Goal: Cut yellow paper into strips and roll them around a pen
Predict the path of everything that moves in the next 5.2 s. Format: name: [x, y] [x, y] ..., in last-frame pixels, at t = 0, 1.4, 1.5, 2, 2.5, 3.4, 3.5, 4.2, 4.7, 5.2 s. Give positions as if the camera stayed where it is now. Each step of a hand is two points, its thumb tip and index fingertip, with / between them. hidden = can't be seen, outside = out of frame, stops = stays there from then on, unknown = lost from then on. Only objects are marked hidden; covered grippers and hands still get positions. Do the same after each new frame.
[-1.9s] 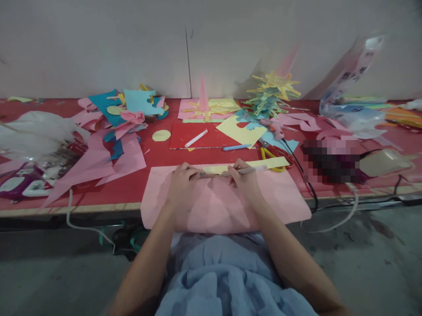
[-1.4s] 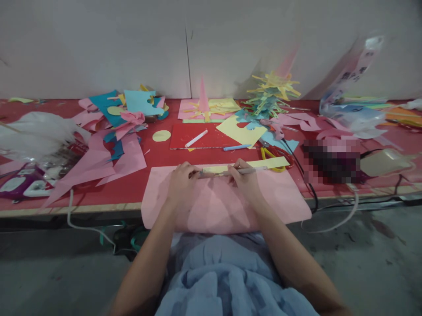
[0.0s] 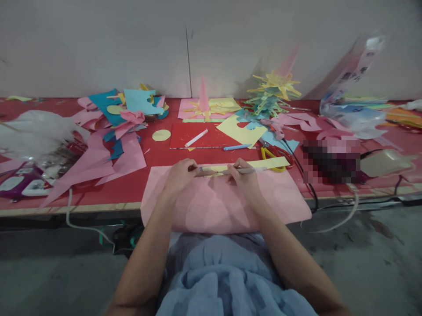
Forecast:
left hand: [198, 169]/[198, 173] [198, 171]/[198, 174] [198, 172]/[199, 174] [198, 172]/[199, 175] [198, 174]/[201, 174] [199, 175]/[203, 175] [199, 176]/[203, 175] [198, 181]/[202, 179] stops

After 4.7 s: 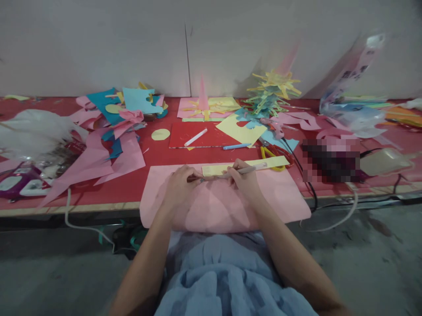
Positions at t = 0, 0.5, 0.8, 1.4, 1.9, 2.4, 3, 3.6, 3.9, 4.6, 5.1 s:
grey pen with pale pink end: [248, 168] [248, 168] [249, 168] [253, 159] [237, 152] [244, 156] stops
grey pen with whitish end: [211, 177] [211, 178] [210, 179] [205, 178] [195, 166] [242, 166] [230, 163] [230, 163] [229, 164] [230, 164] [236, 162]
left hand: [197, 180]/[200, 179] [196, 181]/[202, 181] [195, 181]/[202, 181] [195, 179]/[200, 177] [192, 168]/[191, 167] [195, 176]/[205, 172] stops
right hand: [229, 169]/[236, 175] [229, 169]/[236, 175] [229, 169]/[237, 175] [234, 152]/[237, 158] [228, 160]/[222, 146] [225, 150]/[218, 163] [210, 162]/[220, 171] [212, 162]/[220, 171] [212, 164]/[220, 171] [212, 165]/[219, 172] [216, 158]/[224, 168]

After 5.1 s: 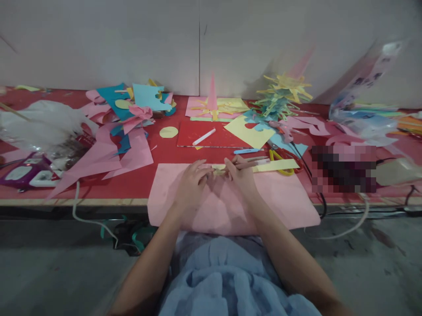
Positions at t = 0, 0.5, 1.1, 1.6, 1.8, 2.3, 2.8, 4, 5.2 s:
grey pen with whitish end: [247, 164] [244, 163] [244, 164] [242, 164] [243, 164] [245, 164] [246, 166] [248, 165] [267, 171]
left hand: [203, 176]/[213, 172] [203, 177]/[213, 176] [203, 177]/[213, 176] [203, 177]/[214, 176] [203, 177]/[213, 176] [205, 178]/[214, 177] [205, 178]/[214, 177] [206, 179]/[214, 177] [216, 181]/[216, 167]
right hand: [227, 159]/[234, 169] [224, 163]/[232, 172] [224, 165]/[231, 173] [225, 165]/[232, 173] [225, 165]/[232, 173] [228, 163]/[234, 172] [226, 163]/[233, 173] [228, 164]/[235, 172] [242, 152]/[245, 165]

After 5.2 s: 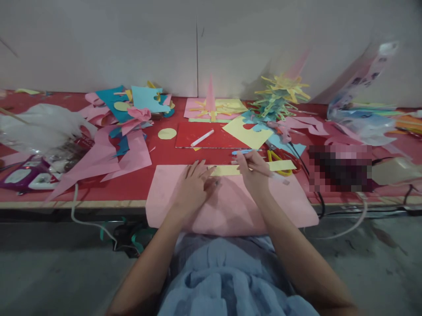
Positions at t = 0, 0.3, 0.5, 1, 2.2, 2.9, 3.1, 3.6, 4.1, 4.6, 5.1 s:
grey pen with whitish end: [264, 172] [251, 166] [246, 162] [242, 163] [243, 163] [240, 165] [239, 165] [232, 154] [242, 165] [241, 148] [240, 147]
left hand: [214, 182]/[215, 168] [213, 183]/[217, 175] [213, 183]/[216, 177] [213, 183]/[215, 178] [212, 183]/[215, 178] [213, 183]/[215, 177] [213, 183]/[215, 177] [211, 184]/[216, 176] stops
right hand: [239, 153]/[243, 166] [228, 154]/[232, 167] [226, 156]/[233, 164] [224, 159]/[232, 167] [227, 160]/[235, 167] [227, 163]/[235, 169] [227, 164]/[235, 170] [222, 161]/[225, 164] [224, 159]/[231, 167] [252, 147]/[248, 141] [258, 160]/[251, 159]

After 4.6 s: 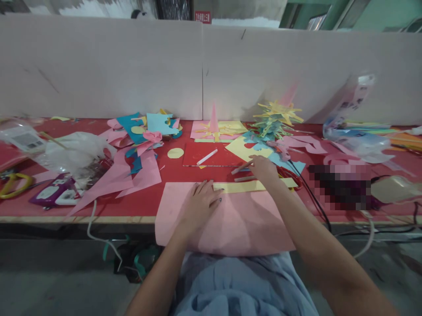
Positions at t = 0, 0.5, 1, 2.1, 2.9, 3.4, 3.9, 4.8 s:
grey pen with pale pink end: [245, 178] [245, 178] [253, 164] [246, 180] stops
right hand: [254, 165]/[249, 159] [260, 177]/[254, 176] [241, 166]/[244, 167] [227, 175]/[235, 184] stops

